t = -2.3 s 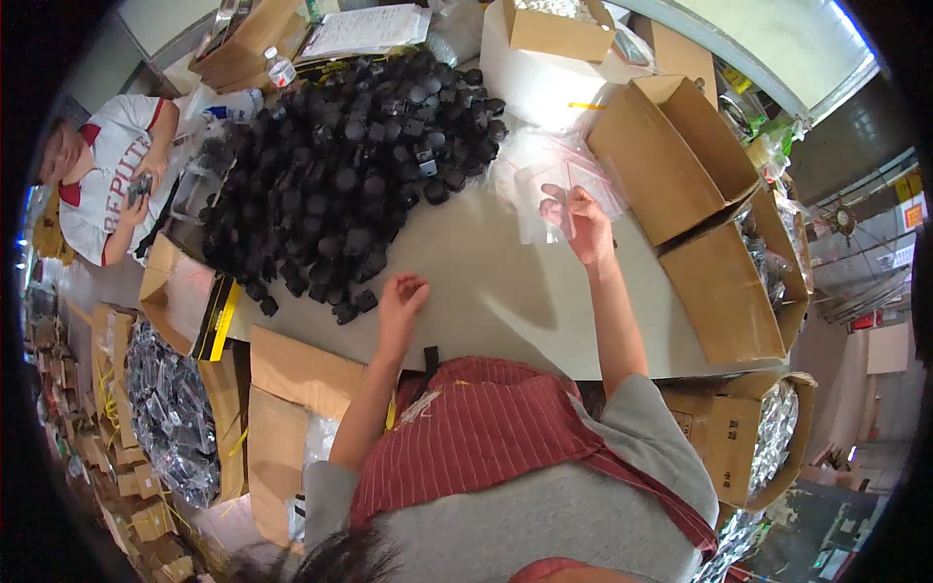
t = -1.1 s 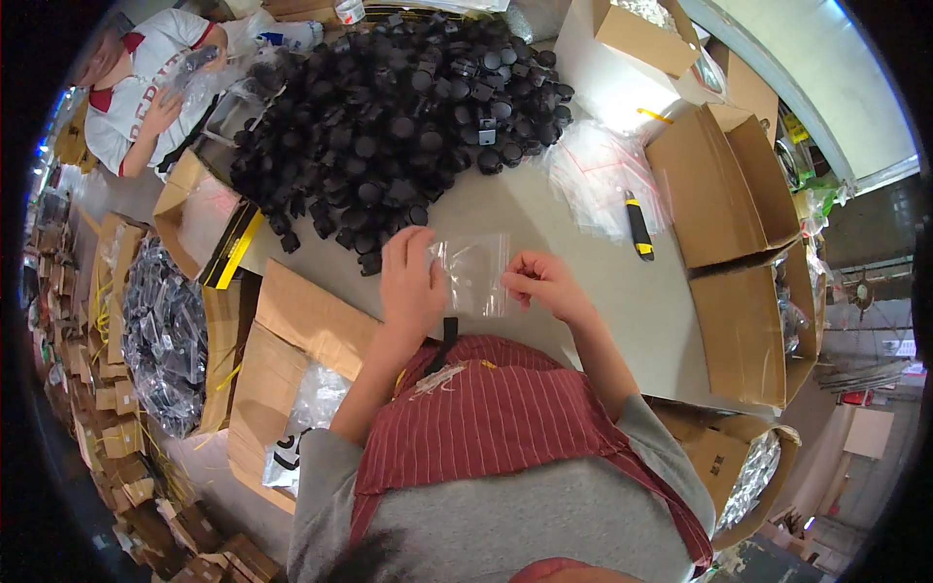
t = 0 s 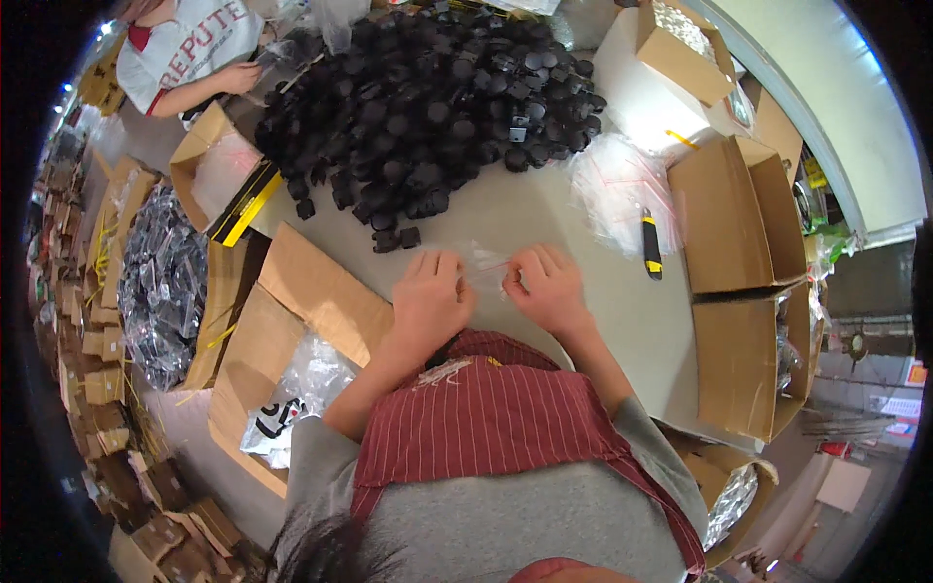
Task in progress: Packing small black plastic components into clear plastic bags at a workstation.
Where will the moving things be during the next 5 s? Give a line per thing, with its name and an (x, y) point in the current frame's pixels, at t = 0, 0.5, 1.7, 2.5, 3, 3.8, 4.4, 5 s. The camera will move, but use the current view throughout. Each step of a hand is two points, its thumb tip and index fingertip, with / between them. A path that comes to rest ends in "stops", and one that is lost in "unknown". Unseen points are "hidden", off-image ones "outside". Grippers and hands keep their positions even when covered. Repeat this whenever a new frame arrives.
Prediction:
clear zip bag: (475, 267) (416, 292) (439, 288) (440, 292) (434, 292) (426, 296) (460, 263) (473, 257)
black plastic component: (395, 239) (395, 239) (480, 291) (482, 301) (463, 285) (444, 292) (471, 261) (477, 253)
left hand: (463, 281)/(461, 265) (390, 304)/(386, 300) (459, 295)/(460, 281) (464, 295)/(462, 280) (481, 295)/(481, 280) (481, 319)/(495, 289) (463, 297)/(458, 282) (481, 297)/(478, 289)
right hand: (521, 269)/(520, 266) (449, 275)/(436, 250) (489, 282)/(483, 279) (504, 305)/(497, 293) (492, 305)/(488, 285) (480, 308)/(473, 292) (487, 277)/(484, 279) (489, 268)/(489, 271)

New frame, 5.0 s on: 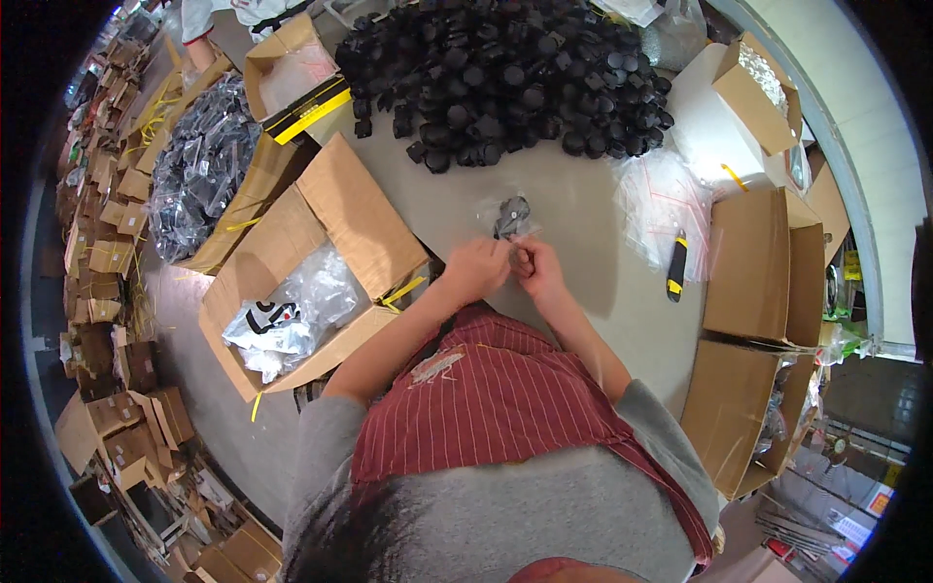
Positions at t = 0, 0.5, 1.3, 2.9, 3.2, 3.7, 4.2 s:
clear zip bag: (506, 220) (473, 225) (467, 221) (454, 219) (457, 223) (465, 227) (468, 234)
black plastic component: (510, 216) (481, 220) (459, 209) (453, 212) (453, 212) (457, 219) (462, 223)
left hand: (502, 259)/(501, 251) (475, 260)/(471, 254) (479, 265)/(479, 258) (482, 256)/(475, 252) (478, 262)/(472, 258) (486, 272)/(481, 266) (483, 272)/(480, 266)
right hand: (517, 237)/(517, 239) (503, 257)/(496, 244) (479, 255)/(463, 233) (499, 271)/(488, 241) (501, 283)/(487, 256) (499, 267)/(501, 246) (488, 260)/(499, 247)

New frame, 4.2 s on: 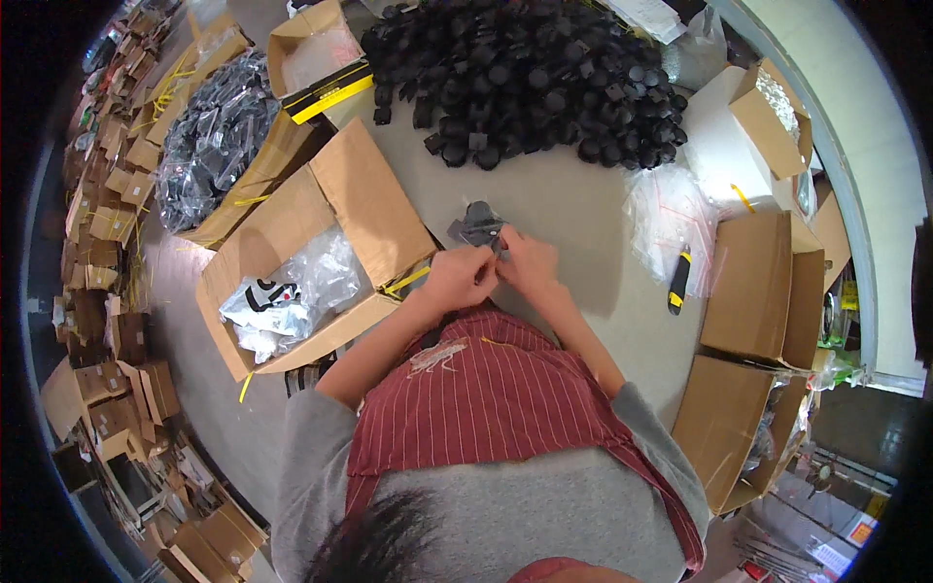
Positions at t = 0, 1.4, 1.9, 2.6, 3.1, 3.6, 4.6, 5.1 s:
clear zip bag: (478, 229) (518, 251) (514, 252) (527, 242) (739, 352) hidden hidden hidden
black plastic component: (474, 217) (512, 255) (509, 258) (528, 251) (713, 337) hidden hidden hidden
black plastic component: (487, 236) (524, 257) (513, 267) (534, 264) (729, 347) hidden hidden hidden
clear zip bag: hidden hidden hidden hidden hidden hidden (566, 245) (531, 238)
left hand: (491, 268)/(489, 261) (523, 233)/(523, 227) (515, 234)/(518, 228) (520, 208)/(516, 205) (503, 204)/(506, 199) (513, 231)/(516, 222) (545, 245)/(565, 246) (533, 187)/(520, 176)
right hand: (495, 257)/(507, 245) (540, 253)/(543, 246) (529, 247)/(538, 238) (543, 273)/(548, 266) (752, 395)/(751, 396) (659, 257)/(669, 256) (589, 252)/(590, 243) (547, 256)/(546, 261)

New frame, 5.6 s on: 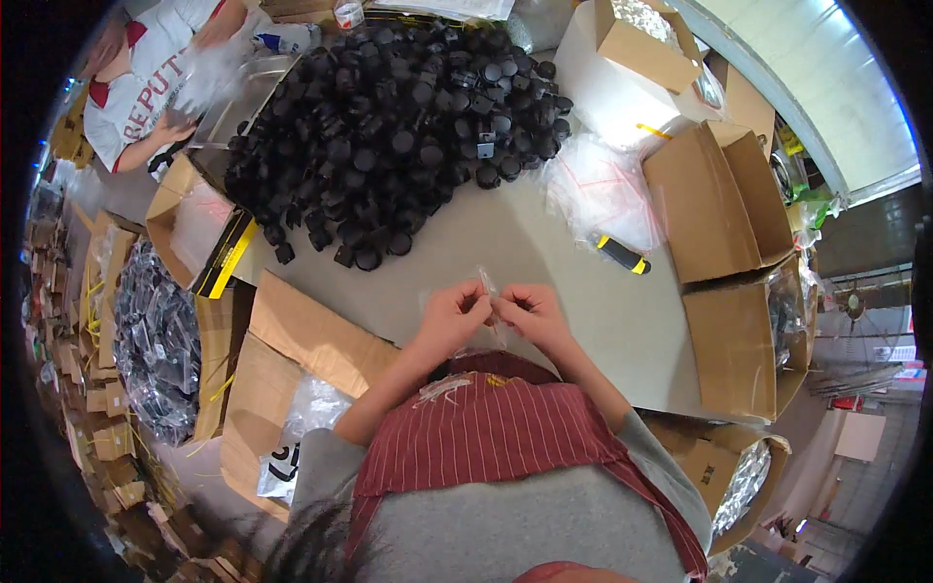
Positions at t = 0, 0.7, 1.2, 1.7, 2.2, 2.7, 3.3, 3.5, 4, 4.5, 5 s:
clear zip bag: (478, 306) (446, 243) (416, 255) (452, 249) (446, 252) (442, 253) (444, 246) (444, 248) (450, 258) stops
black plastic component: (487, 175) (487, 175) (488, 198) (532, 277) (498, 290) (485, 292) (475, 271) (476, 270) (475, 271) (464, 268) (459, 261)
left hand: (491, 298)/(493, 308) (439, 282)/(430, 270) (406, 287)/(414, 275) (457, 289)/(467, 271) (470, 284)/(476, 270) (464, 288)/(470, 265) (458, 284)/(452, 276) (464, 286)/(458, 282) (475, 298)/(470, 291) (480, 305)/(479, 297) (474, 293)/(476, 283)
right hand: (494, 306)/(498, 317) (492, 251)/(490, 228) (494, 217)/(485, 190) (523, 294)/(532, 274) (492, 305)/(500, 285) (493, 310)/(484, 272) (483, 289)/(488, 266) (483, 287)/(490, 269) (477, 296)/(484, 280) (475, 293)/(476, 286) (480, 317)/(465, 272)

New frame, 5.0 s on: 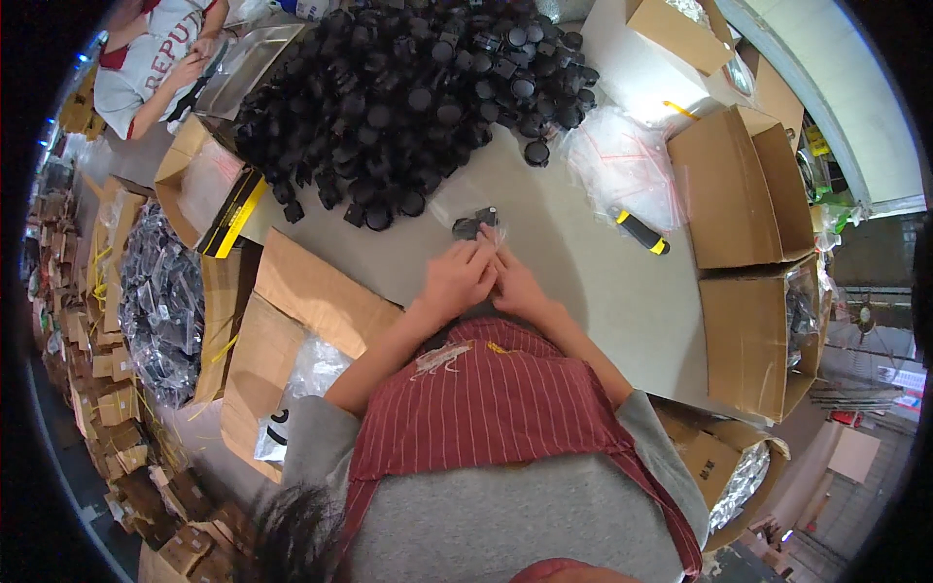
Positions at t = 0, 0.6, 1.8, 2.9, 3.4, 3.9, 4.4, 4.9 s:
clear zip bag: (468, 217) (471, 228) (475, 234) (454, 229) (468, 232) stops
black plastic component: (474, 224) (459, 224) (461, 229) (444, 223) stops
black plastic component: (536, 152) (536, 152) (536, 152) (536, 152) (525, 196) (541, 281) (552, 273) (517, 278)
left hand: (487, 259)/(490, 249) (494, 262)/(494, 249) (503, 265)/(500, 259) (467, 274)/(461, 270) (480, 283)/(474, 279) (479, 274)/(472, 272) (483, 277)/(473, 275) (487, 278)/(479, 277)
right hand: (491, 284)/(479, 237) (481, 279)/(475, 236) (484, 262)/(476, 224) (505, 261)/(492, 245) (516, 209)/(520, 186) (554, 287)/(540, 273) (553, 269)/(571, 253) (513, 284)/(522, 253)

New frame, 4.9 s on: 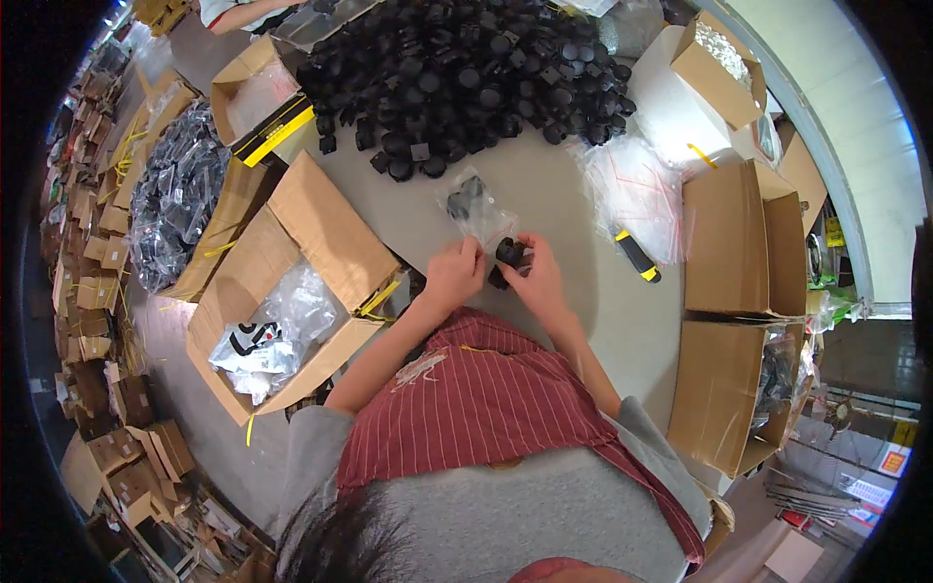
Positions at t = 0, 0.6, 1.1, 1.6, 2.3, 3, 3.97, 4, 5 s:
clear zip bag: (477, 208) (477, 214) (479, 215) (479, 217) (471, 226) (466, 249) (486, 251) (487, 250) (499, 256)
black plastic component: (464, 197) (466, 200) (466, 201) (468, 205) (458, 217) (461, 253) (479, 256) (480, 255) (493, 257)
black plastic component: (509, 259) (493, 240) (488, 225) (488, 226) (477, 227) (465, 255) (483, 251) (484, 249) (502, 245)
left hand: (481, 254)/(474, 251) (486, 260)/(481, 254) (487, 261)/(485, 257) (482, 264)/(480, 259) (485, 275)/(486, 270) (445, 228)/(439, 221) (484, 237)/(483, 230) (486, 236)/(486, 229) (498, 241)/(501, 236)
right hand: (503, 267)/(520, 241) (501, 261)/(516, 253) (503, 243)/(496, 251) (489, 256)/(489, 270) (475, 240)/(491, 264) (489, 267)/(489, 258) (503, 254)/(507, 248) (503, 254)/(508, 247) (515, 263)/(517, 253)

